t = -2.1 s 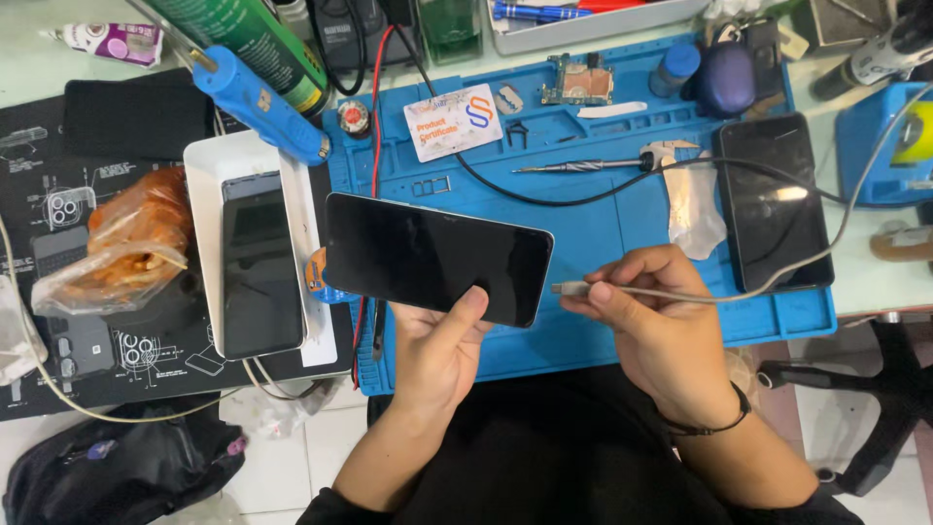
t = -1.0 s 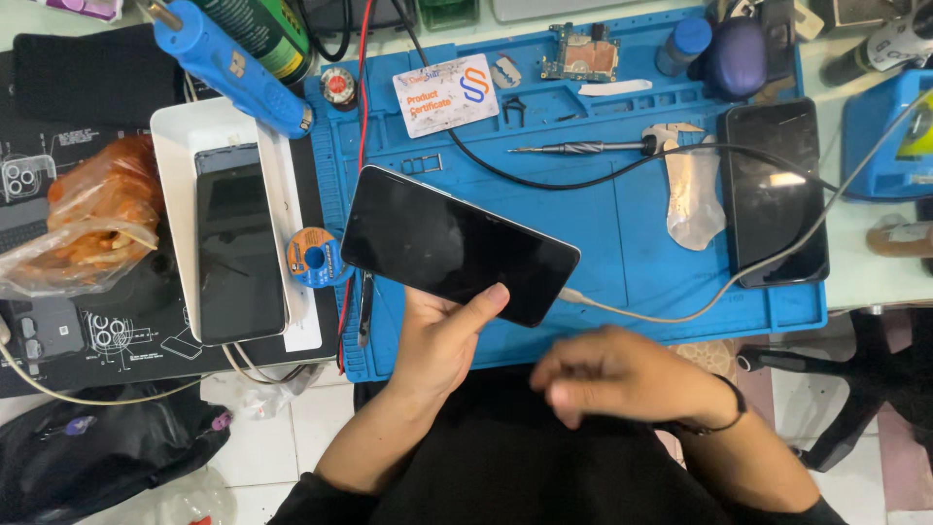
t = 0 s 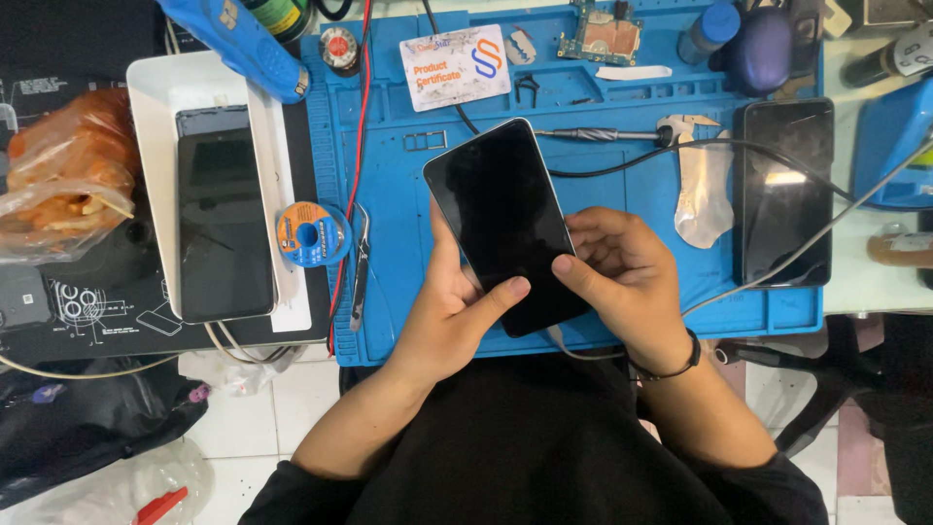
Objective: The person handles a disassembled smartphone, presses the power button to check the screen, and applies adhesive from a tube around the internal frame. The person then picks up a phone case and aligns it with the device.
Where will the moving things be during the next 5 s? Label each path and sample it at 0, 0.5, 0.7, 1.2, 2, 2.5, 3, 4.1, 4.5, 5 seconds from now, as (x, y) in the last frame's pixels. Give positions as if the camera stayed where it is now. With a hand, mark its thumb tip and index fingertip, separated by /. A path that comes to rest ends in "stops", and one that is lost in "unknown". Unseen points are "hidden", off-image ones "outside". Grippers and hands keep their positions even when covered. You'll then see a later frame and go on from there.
left hand: (517, 284)/(434, 181) (526, 289)/(456, 180) (530, 284)/(461, 173) (531, 281)/(465, 171) (522, 284)/(457, 174) (523, 287)/(460, 178) stops
right hand: (561, 265)/(571, 221) (572, 263)/(585, 221) (576, 257)/(590, 215) (581, 256)/(591, 214) (573, 260)/(581, 218) (574, 260)/(582, 215) (574, 262)/(585, 218) stops

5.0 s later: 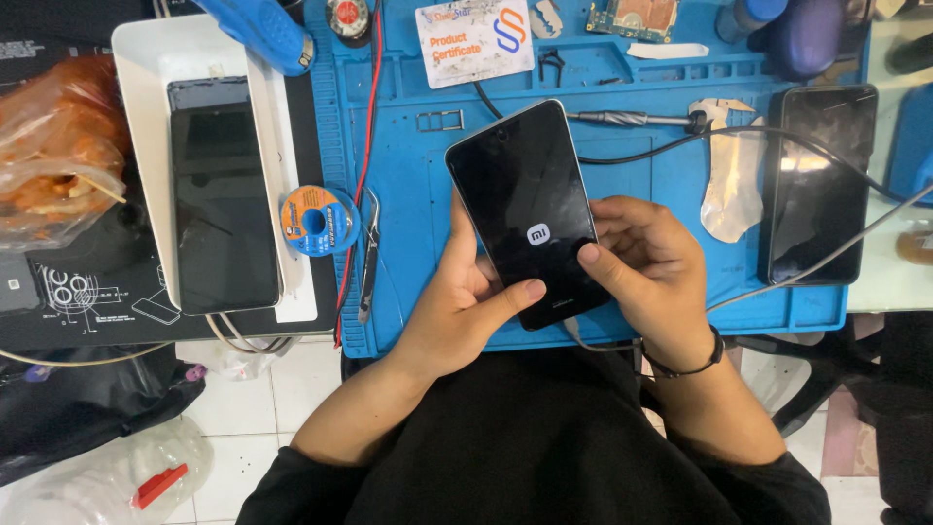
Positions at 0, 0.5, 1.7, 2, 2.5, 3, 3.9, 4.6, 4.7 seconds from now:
smartphone with back cover removed: (528, 214) (526, 215) (562, 206) (556, 207) (574, 206) (559, 201) (573, 240) (587, 231) (585, 227)
left hand: (535, 286)/(465, 169) (535, 284)/(467, 161) (538, 296)/(492, 185) (535, 291)/(484, 190) (549, 281)/(502, 177) (543, 277)/(485, 180) (535, 285)/(509, 197) (518, 279)/(494, 206) (514, 281)/(491, 208)
right hand: (586, 252)/(596, 205) (582, 252)/(591, 207) (604, 242)/(633, 190) (603, 233)/(623, 188) (607, 246)/(642, 177) (597, 234)/(625, 176) (669, 229)/(540, 236) (653, 207)/(543, 224) (650, 205)/(539, 222)

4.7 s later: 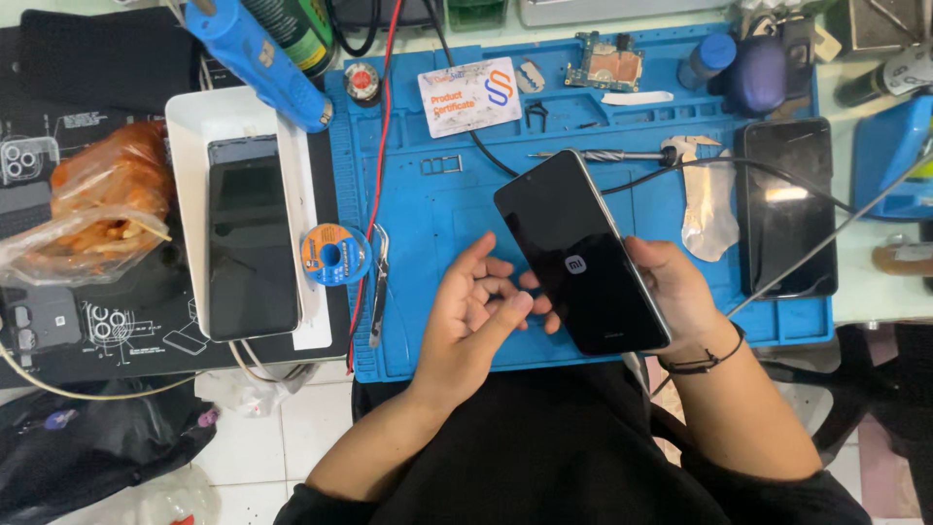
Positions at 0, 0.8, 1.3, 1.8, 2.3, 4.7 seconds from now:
smartphone with back cover removed: (580, 252) (576, 257) (577, 256) (500, 279) (509, 272) (516, 267)
small flat metal pry tool: (688, 146) (688, 146) (688, 146) (688, 146) (701, 132) hidden
left hand: (518, 306)/(494, 239) (513, 310)/(499, 240) (516, 312)/(502, 240) (524, 328)/(534, 289) (534, 314)/(547, 292) (535, 307)/(544, 280)
right hand: (637, 230)/(539, 250) (628, 243)/(540, 264) (631, 238)/(554, 258) (529, 297)/(521, 231) (705, 141)/(699, 122) (698, 173)/(791, 32)

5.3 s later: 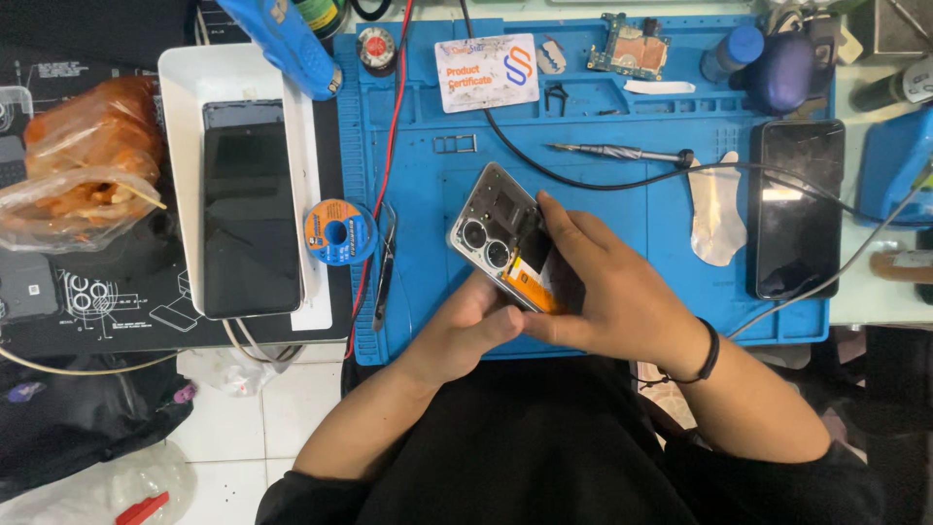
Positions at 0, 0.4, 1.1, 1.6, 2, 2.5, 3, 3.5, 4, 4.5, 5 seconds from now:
smartphone with back cover removed: (522, 251) (672, 226) (655, 236) (662, 236) (664, 246) (637, 304) (694, 261) (562, 271) (562, 257) (557, 258) (549, 255)
left hand: (513, 313)/(541, 251) (490, 272)/(524, 229) (488, 282)/(521, 241) (500, 291)/(529, 251) (533, 309)/(529, 242) (574, 285)/(579, 236) (428, 251)/(470, 239) (450, 280)/(451, 239) (503, 296)/(465, 231) (526, 312)/(469, 222) (520, 303)/(460, 218)
right hand: (532, 327)/(554, 194) (769, 225)/(622, 194) (745, 237)/(613, 214) (755, 238)/(618, 217) (758, 251)/(611, 221) (735, 301)/(593, 265) (769, 290)/(640, 222) (562, 329)/(546, 217) (573, 311)/(546, 216) (586, 316)/(597, 208) (657, 214)/(686, 111)

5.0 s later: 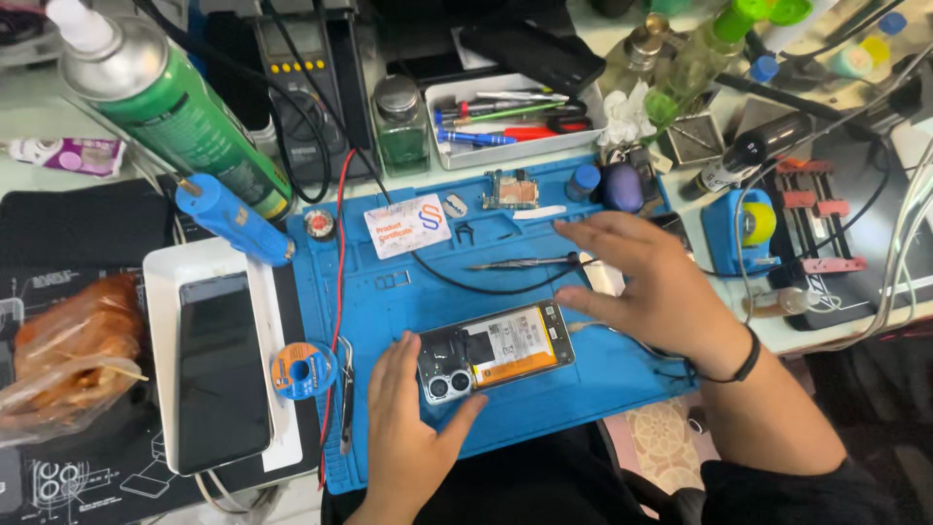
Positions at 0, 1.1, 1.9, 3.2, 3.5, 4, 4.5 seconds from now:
purple and white glue tube: (66, 153) (66, 153) hidden outside outside (181, 465) (488, 427)
small white glue cap with pin: hidden outside outside outside (55, 216) (238, 435) (432, 477)
left hand: (479, 400)/(411, 335) (483, 402)/(416, 340) (498, 394)/(432, 330) (495, 441)/(477, 364) (486, 442)/(476, 364) (444, 415)/(412, 366) (419, 436)/(440, 397)
right hand: (563, 302)/(558, 226) (542, 390)/(530, 346) (561, 342)/(569, 338) outside/(30, 129) outside (305, 326)/(266, 300) (492, 409)/(467, 394)

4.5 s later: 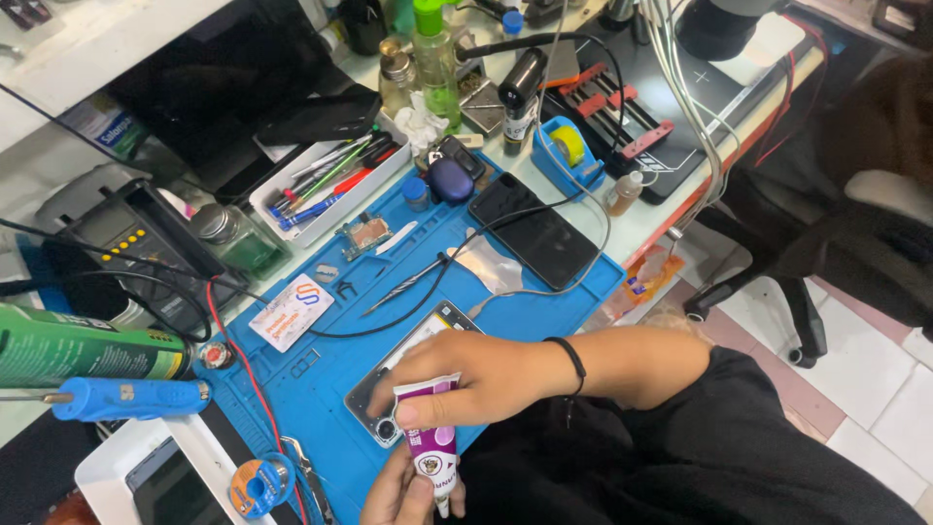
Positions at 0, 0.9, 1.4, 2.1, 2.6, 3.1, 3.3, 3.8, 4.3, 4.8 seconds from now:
purple and white glue tube: (432, 435) (457, 419) (475, 411) (588, 379) (601, 391) (581, 308) (574, 284) (562, 235) (482, 271) (368, 370)
small white glue cap with pin: (443, 506) (427, 477) (446, 478) (484, 480) (486, 499) (395, 479) (365, 473) (328, 405) stops
left hand: (421, 477)/(428, 432) (446, 484)/(433, 441) (415, 480)/(445, 470) (503, 492)/(495, 500) (513, 516)/(510, 523) outside (396, 473)/(383, 458) (413, 444)/(374, 418) (429, 437)/(383, 422) (437, 425)/(347, 414)
right hand: (399, 419)/(386, 419) (453, 399)/(438, 393) (478, 382)/(450, 409) (630, 319)/(591, 373) (644, 315)/(596, 377) (657, 244)/(619, 297) (659, 223)/(625, 267) (582, 206)/(565, 237) (483, 242)/(478, 269) (366, 332)/(351, 330)

